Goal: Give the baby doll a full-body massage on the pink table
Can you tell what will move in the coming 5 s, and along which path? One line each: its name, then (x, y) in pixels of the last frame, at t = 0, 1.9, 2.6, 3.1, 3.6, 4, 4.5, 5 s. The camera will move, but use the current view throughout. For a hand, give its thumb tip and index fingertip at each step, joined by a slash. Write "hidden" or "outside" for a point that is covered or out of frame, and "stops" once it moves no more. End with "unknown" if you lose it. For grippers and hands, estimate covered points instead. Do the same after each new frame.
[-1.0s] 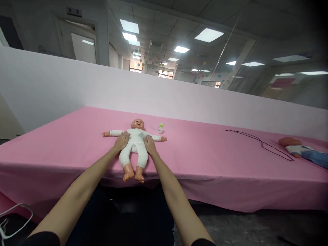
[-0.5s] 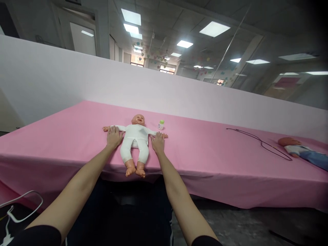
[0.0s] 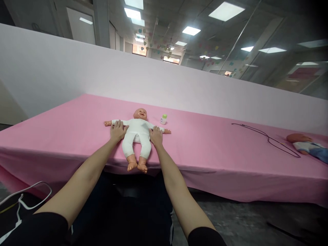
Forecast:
left hand: (127, 127)/(123, 122) (123, 119)/(123, 117) (126, 115)/(127, 120) (129, 120)/(128, 120) (129, 121)/(128, 120) (130, 117)/(126, 124) (126, 128)/(125, 126) (129, 117)/(127, 124)

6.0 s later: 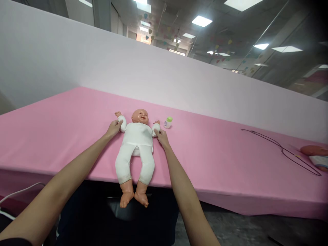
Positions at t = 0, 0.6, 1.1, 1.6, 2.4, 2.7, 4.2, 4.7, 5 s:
left hand: (126, 120)/(122, 126) (124, 133)/(124, 131) (126, 121)/(123, 128) (125, 129)/(126, 125) (111, 118)/(100, 113) (109, 120)/(106, 119) unknown
right hand: (154, 129)/(154, 133) (155, 137)/(153, 134) (154, 129)/(154, 133) (154, 136)/(153, 132) (168, 127)/(169, 128) (170, 131)/(173, 130) unknown

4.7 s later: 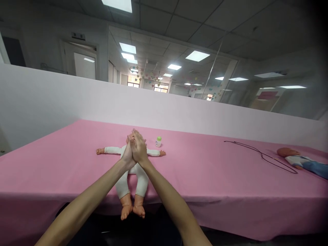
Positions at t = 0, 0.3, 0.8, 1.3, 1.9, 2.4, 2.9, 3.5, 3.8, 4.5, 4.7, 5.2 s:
left hand: (128, 136)/(139, 131) (143, 149)/(143, 141) (133, 154)/(133, 149) (133, 160)/(133, 153) (129, 153)/(125, 148) (140, 152)/(138, 147) (131, 162)/(130, 153) (131, 152)/(125, 148) (134, 159)/(133, 152) (123, 174)/(125, 165) (116, 195)/(121, 190) (122, 220)/(129, 210)
right hand: (128, 141)/(131, 131) (109, 156)/(114, 139) (133, 153)/(134, 149) (134, 159)/(137, 152) (135, 155)/(140, 149) (132, 153)/(132, 148) (134, 160)/(139, 153) (136, 152)/(140, 148) (134, 160)/(137, 152) (148, 149)/(147, 148) (158, 150)/(161, 150) (159, 150)/(163, 153)

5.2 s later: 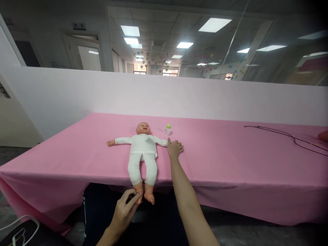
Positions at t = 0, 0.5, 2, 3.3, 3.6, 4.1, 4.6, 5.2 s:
left hand: (137, 199)/(142, 192) (127, 165)/(130, 159) (120, 179)/(121, 174) (131, 144)/(132, 144) (128, 152)/(128, 149) (124, 157)/(124, 154) (120, 168)/(120, 165) (133, 146)/(132, 145)
right hand: (169, 138)/(173, 141) (170, 132)/(168, 134) (170, 132)/(167, 137) (154, 137)/(154, 137) (160, 134)/(159, 137) (161, 133)/(161, 136) (165, 133)/(163, 137) (151, 138)/(152, 139)

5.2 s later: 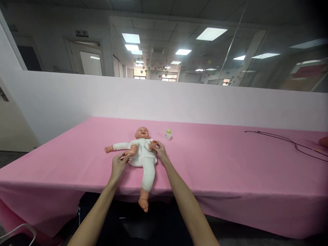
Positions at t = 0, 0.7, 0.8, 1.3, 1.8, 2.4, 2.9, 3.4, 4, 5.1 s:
left hand: (131, 153)/(131, 151) (119, 178)/(119, 174) (127, 160)/(127, 157) (118, 188)/(119, 183) (126, 206)/(126, 197) (119, 153)/(117, 147) (116, 149)/(113, 148) (126, 136)/(125, 138) (124, 138)/(125, 143) (122, 137)/(124, 140)
right hand: (151, 144)/(152, 145) (162, 138)/(161, 140) (154, 141)/(153, 143) (169, 139)/(166, 144) unknown

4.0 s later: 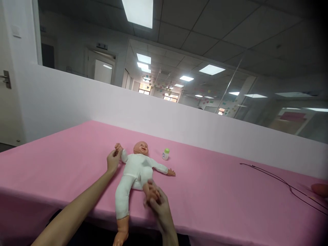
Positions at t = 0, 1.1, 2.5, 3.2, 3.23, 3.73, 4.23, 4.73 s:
left hand: (121, 150)/(121, 155) (119, 148)/(120, 152) (121, 149)/(121, 154) (128, 154)/(128, 155) (126, 151)/(125, 154) (133, 158)/(133, 156) (117, 148)/(118, 154) (136, 166)/(136, 163)
right hand: (150, 197)/(147, 185) (151, 217)/(147, 202) (142, 210)/(140, 195) (144, 183)/(143, 175) (146, 188)/(144, 178) (147, 187)/(144, 178) (143, 245)/(140, 221) (143, 176)/(143, 170)

